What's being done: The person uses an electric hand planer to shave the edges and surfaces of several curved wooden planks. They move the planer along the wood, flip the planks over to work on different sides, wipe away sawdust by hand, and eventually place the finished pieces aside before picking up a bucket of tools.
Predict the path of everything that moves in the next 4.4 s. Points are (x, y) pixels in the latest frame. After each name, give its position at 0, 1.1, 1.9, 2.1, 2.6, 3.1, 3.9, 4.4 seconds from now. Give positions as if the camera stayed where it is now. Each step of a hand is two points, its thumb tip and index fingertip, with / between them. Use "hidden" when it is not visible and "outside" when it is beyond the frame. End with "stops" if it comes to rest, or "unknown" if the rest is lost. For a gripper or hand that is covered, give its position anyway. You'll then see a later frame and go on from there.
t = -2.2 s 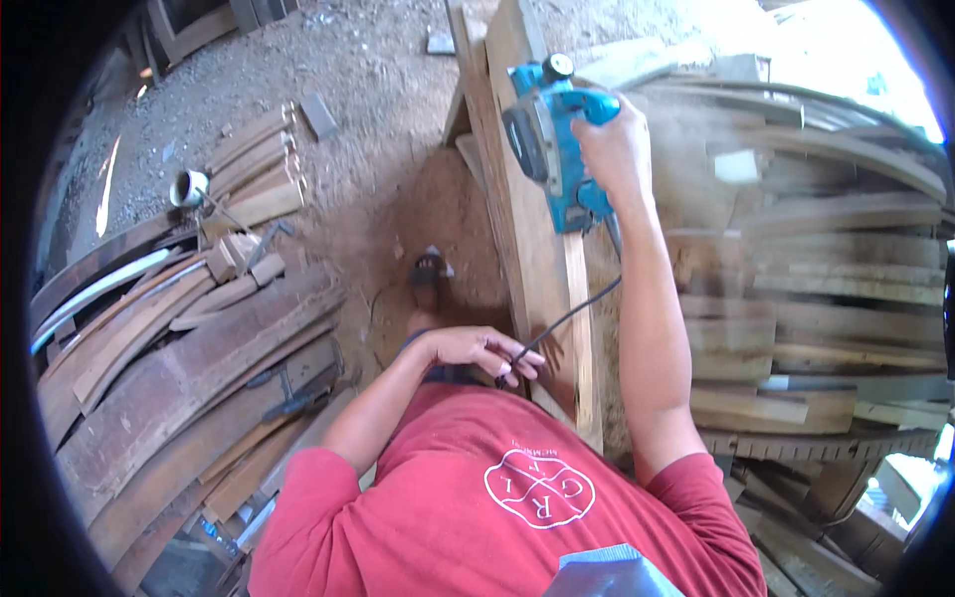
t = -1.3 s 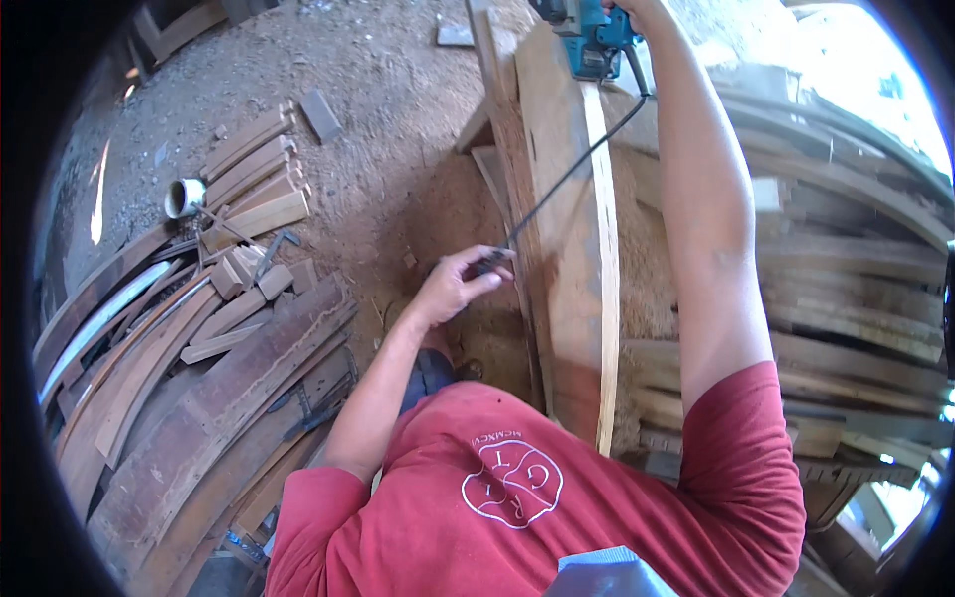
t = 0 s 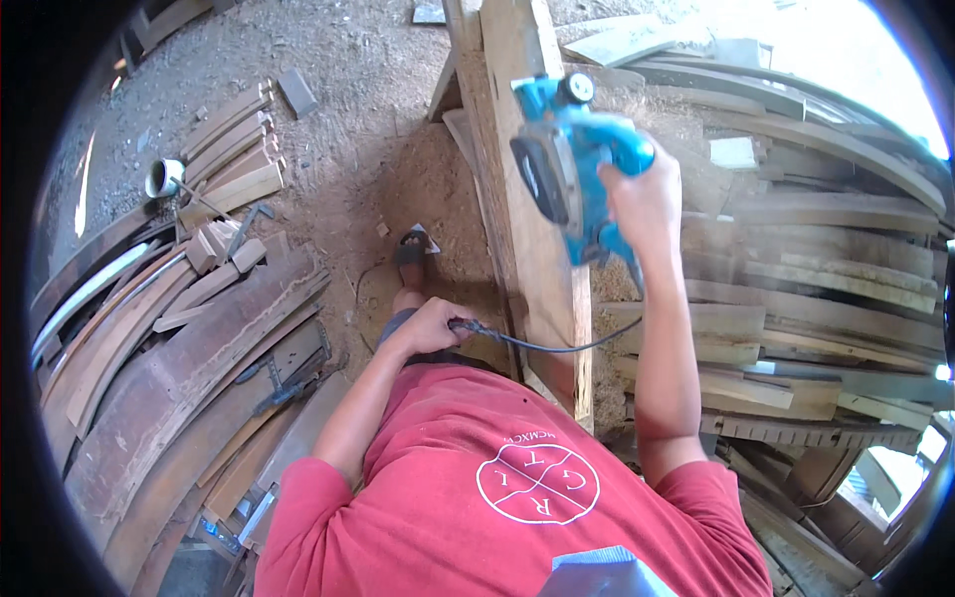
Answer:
blue electric hand planer: (575, 167) (597, 241) (587, 222) (561, 83) (590, 203) (587, 248) outside (596, 331)
black power cord: (545, 348) (520, 334) (524, 342) (521, 234) (492, 292) (514, 334) (505, 115) (511, 374)
left hand: (469, 331)/(483, 319) (419, 271)/(431, 246) (445, 283)/(462, 264) (416, 244)/(437, 226) (417, 271)/(434, 243) (468, 300)/(477, 290) (423, 211)/(441, 221) (447, 331)/(456, 328)
right hand: (610, 169)/(606, 147) (630, 249)/(629, 226) (619, 239)/(621, 204) (590, 70)/(587, 65) (621, 216)/(623, 202) (616, 273)/(628, 241) outside (622, 350)/(629, 323)

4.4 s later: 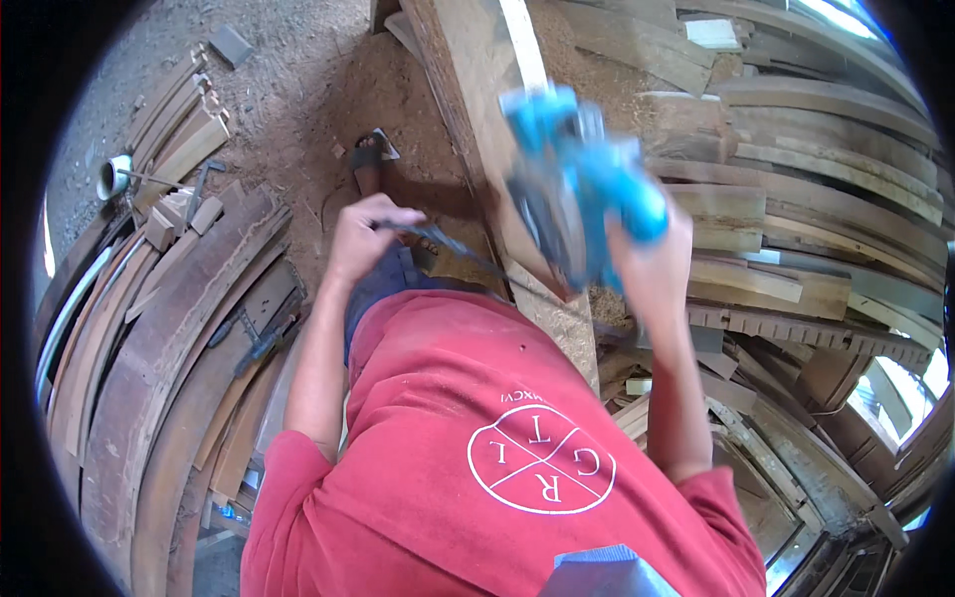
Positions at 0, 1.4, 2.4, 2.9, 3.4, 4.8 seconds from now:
blue electric hand planer: (579, 191) hidden (592, 259) outside outside outside
black power cord: (485, 264) outside (514, 321) (497, 135) outside (476, 27)
left hand: (404, 225)/(414, 219) (363, 93)/(377, 116) (442, 284)/(434, 285) (384, 171)/(385, 192) (368, 97)/(382, 111) (375, 146)/(383, 156)

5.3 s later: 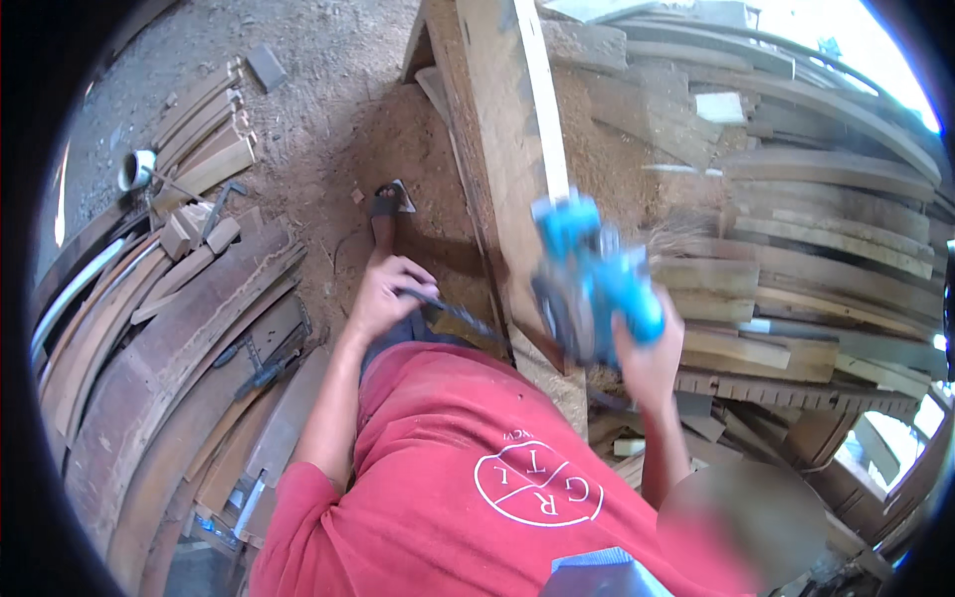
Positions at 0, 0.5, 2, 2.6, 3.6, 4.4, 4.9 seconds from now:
blue electric hand planer: (591, 284) (554, 124) (585, 383) (552, 77) outside (577, 359) (553, 135)
black power cord: (475, 324) (506, 310) (490, 381) (514, 302) (503, 141) (505, 397) (518, 359)
left hand: (428, 295)/(431, 292) (435, 265)/(440, 263) (469, 336)/(461, 346) (428, 249)/(426, 269) (382, 198)/(384, 216) (451, 352)/(439, 352) (452, 337)/(449, 339)
right hand: (617, 311)/(628, 284) (592, 139)/(600, 114) (602, 416)/(615, 396) (589, 85)/(591, 68) outside (600, 380)/(616, 353) (592, 129)/(597, 103)

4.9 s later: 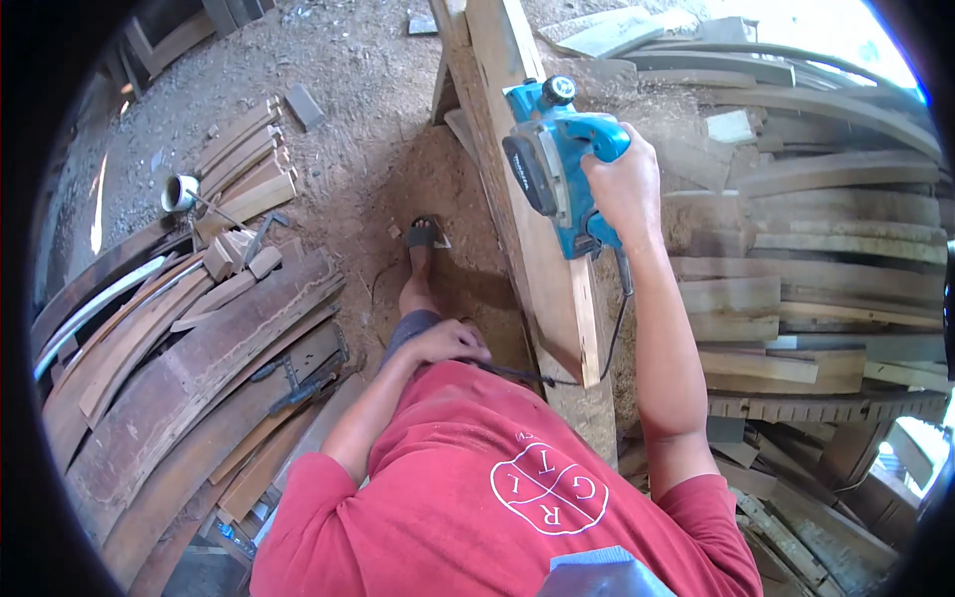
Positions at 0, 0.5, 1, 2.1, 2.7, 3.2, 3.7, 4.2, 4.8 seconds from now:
blue electric hand planer: (561, 164) (552, 96) (546, 82) (534, 46) (605, 458) (582, 395) (579, 390) (583, 379) (600, 412)
pale wide wooden plank: (537, 224) (537, 224) (537, 224) (537, 224) (537, 224) (518, 166) (557, 80) (566, 79) (531, 153)
black power cord: (545, 379) (630, 353) hidden (541, 216) hidden hidden hidden hidden hidden
left hand: (482, 357)/(479, 361) (540, 396)/(537, 411) (559, 419)/(547, 439) (440, 275)/(426, 305) (483, 327)/(475, 303) (566, 345)/(536, 283) (692, 280)/(579, 109) (694, 285)/(573, 113) (597, 352)/(562, 261)
right hand: (593, 156)/(597, 132) (581, 105)/(589, 89) (574, 94)/(584, 76) (557, 5)/(562, 15) (608, 478)/(618, 468) (585, 408)/(594, 403) (583, 400)/(592, 396) (582, 395)/(592, 389) (599, 426)/(609, 420)

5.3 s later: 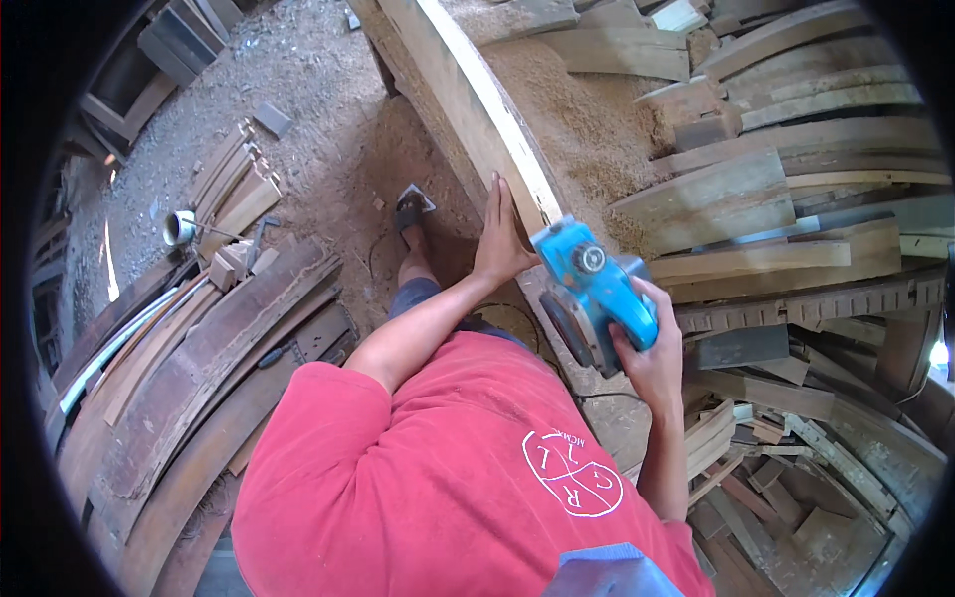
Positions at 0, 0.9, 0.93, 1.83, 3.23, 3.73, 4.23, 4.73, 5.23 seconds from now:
blue electric hand planer: (591, 294) (563, 237) (553, 220) outside (438, 29) (580, 251) (451, 46) outside outside
pale wide wooden plank: (480, 119) (502, 127) (502, 127) (502, 127) (502, 127) (508, 122) (496, 118) stops
black power cord: (597, 396) (597, 396) (597, 396) (597, 396) (597, 396) (597, 396) (597, 396) (597, 396) (504, 108)
left hand: (544, 248)/(499, 178) (543, 288)/(530, 236) (543, 300)/(537, 252) (463, 140)/(478, 87) (396, 68)/(405, 66) (439, 28)/(429, 28) (534, 305)/(542, 310) (536, 305)/(549, 327) (458, 153)/(478, 167)
right hand: (619, 319)/(636, 291) (606, 274)/(611, 231) (598, 252)/(602, 208) outside (500, 41)/(497, 29) (620, 293)/(624, 253) (508, 59)/(506, 43) outside outside

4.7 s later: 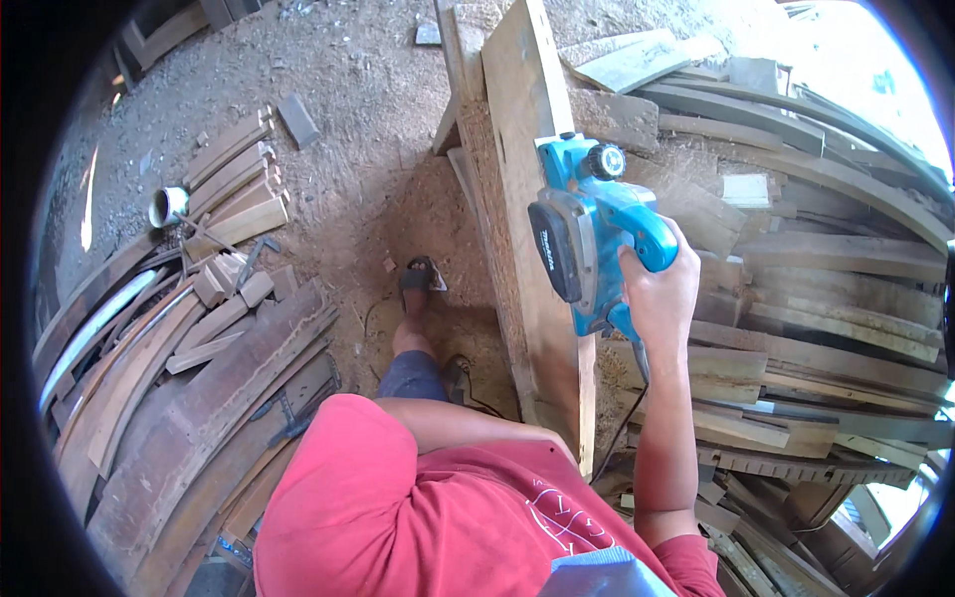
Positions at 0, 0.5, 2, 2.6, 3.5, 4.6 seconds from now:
blue electric hand planer: (594, 231) (554, 60) (581, 459) (589, 482) stops
pale wide wooden plank: (540, 239) (540, 239) (530, 222) (521, 209) (607, 245) (526, 228)
black power cord: (619, 433) (573, 302) hidden hidden hidden hidden
left hand: (547, 484)/(547, 489) (527, 366)/(532, 359) (564, 235)/(531, 199) (530, 342)/(520, 316) (629, 411)/(605, 279) (518, 186)/(496, 165)
right hand: (628, 249)/(631, 221) (595, 62)/(597, 56) (576, 473)/(583, 465) (546, 426)/(572, 406) (669, 581)/(712, 488) (555, 434)/(571, 434)

